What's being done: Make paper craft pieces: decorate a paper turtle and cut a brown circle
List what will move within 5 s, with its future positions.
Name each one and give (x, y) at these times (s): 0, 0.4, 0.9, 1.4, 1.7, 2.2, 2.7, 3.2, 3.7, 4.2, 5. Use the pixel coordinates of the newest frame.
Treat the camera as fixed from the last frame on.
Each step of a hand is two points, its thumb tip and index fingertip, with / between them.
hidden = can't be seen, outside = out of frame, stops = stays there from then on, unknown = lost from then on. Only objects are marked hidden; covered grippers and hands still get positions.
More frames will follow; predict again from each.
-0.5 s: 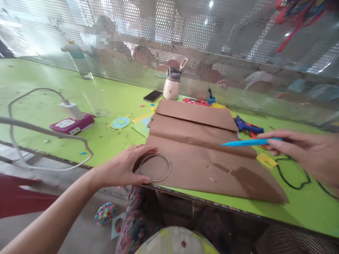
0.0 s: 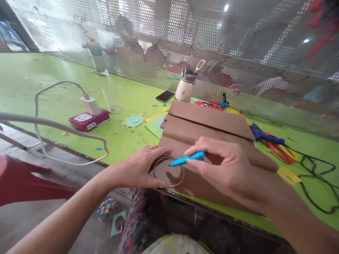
blue marker pen: (188, 159) (174, 164) (174, 169) (183, 167) (187, 169) (188, 164) (186, 159) (191, 165) (185, 167) (186, 155) (181, 163)
right hand: (190, 162)/(185, 160) (179, 170)/(172, 166) (172, 176)/(165, 170) (182, 172)/(176, 168) (186, 173)/(180, 170) (184, 166)/(180, 165) (183, 162)/(180, 163) (184, 166)/(186, 172) (180, 163)/(188, 175) (180, 152)/(186, 161) (175, 157)/(183, 168)

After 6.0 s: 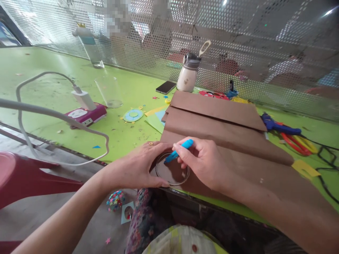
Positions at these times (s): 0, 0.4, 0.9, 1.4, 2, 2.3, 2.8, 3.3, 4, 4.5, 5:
blue marker pen: (179, 151) (181, 153) (177, 165) (182, 157) (183, 166) (190, 165) (191, 151) (178, 155) (193, 157) (190, 140) (180, 150)
right hand: (174, 147)/(177, 158) (178, 151)/(174, 154) (174, 166)/(169, 167) (180, 160)/(175, 161) (179, 165)/(179, 171) (185, 165)/(186, 172) (187, 151)/(186, 155) (172, 156)/(175, 159) (191, 158)/(190, 163) (186, 139)/(188, 145) (179, 154)/(174, 153)

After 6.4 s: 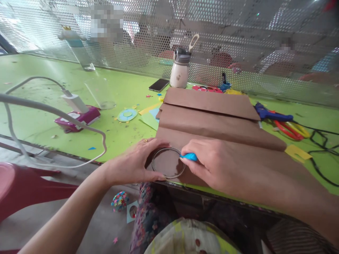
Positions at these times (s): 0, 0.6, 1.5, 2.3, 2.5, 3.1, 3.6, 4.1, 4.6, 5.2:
blue marker pen: (189, 157) (181, 146) (170, 156) (177, 142) (187, 146) (188, 154) (227, 160) (244, 173) (219, 168) (244, 163)
left hand: (164, 178)/(170, 146) (166, 179)/(169, 146) (167, 177)/(171, 146) (166, 178)/(170, 146) (165, 178)/(170, 145) (166, 177)/(171, 145) (163, 176)/(169, 144) (158, 173)/(167, 141) (158, 172)/(167, 140) (161, 175)/(168, 139)
right hand: (186, 159)/(184, 163) (177, 151)/(174, 151) (167, 155)/(175, 163) (173, 141)/(173, 147) (182, 145)/(183, 151) (183, 150)/(191, 163) (229, 173)/(214, 164) (243, 189)/(229, 175) (225, 190)/(212, 181) (237, 178)/(229, 167)

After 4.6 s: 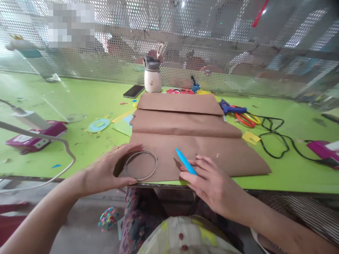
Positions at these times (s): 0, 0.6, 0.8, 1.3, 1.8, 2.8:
blue marker pen: (187, 164) (204, 155) (203, 156) (203, 158) (207, 159) (222, 128)
thin white tape ring: (141, 166) (140, 167) (134, 162) (119, 130) (130, 137) (161, 117)
left hand: (134, 179)/(141, 146) (134, 181)/(140, 145) (129, 173)/(134, 139) (114, 136)/(108, 117) (132, 145)/(123, 117) (165, 123)/(164, 103)
right hand: (193, 182)/(180, 177) (201, 170)/(192, 161) (200, 170)/(191, 162) (201, 173)/(193, 165) (204, 172)/(196, 164) (220, 136)/(214, 131)

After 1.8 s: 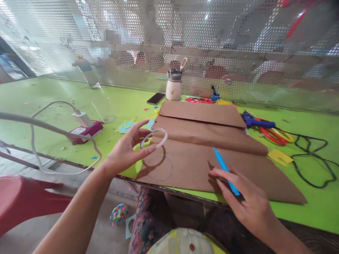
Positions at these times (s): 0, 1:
blue marker pen: (226, 171) (245, 141)
thin white tape ring: (154, 140) (181, 124)
left hand: (156, 147)/(149, 122) (184, 129)/(184, 111)
right hand: (222, 185)/(214, 175) (242, 150)/(235, 143)

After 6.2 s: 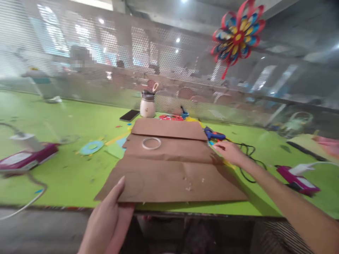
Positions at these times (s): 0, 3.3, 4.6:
blue marker pen: (213, 145) (219, 149) (219, 149)
folded brown paper sheet: (169, 159) (171, 163) (174, 182)
red and yellow handled scissors: hidden (257, 119) outside
left hand: (126, 180)/(121, 168) (129, 195)/(126, 189) (145, 222)/(139, 217)
right hand: (212, 147)/(212, 149) (240, 115)/(241, 113) outside

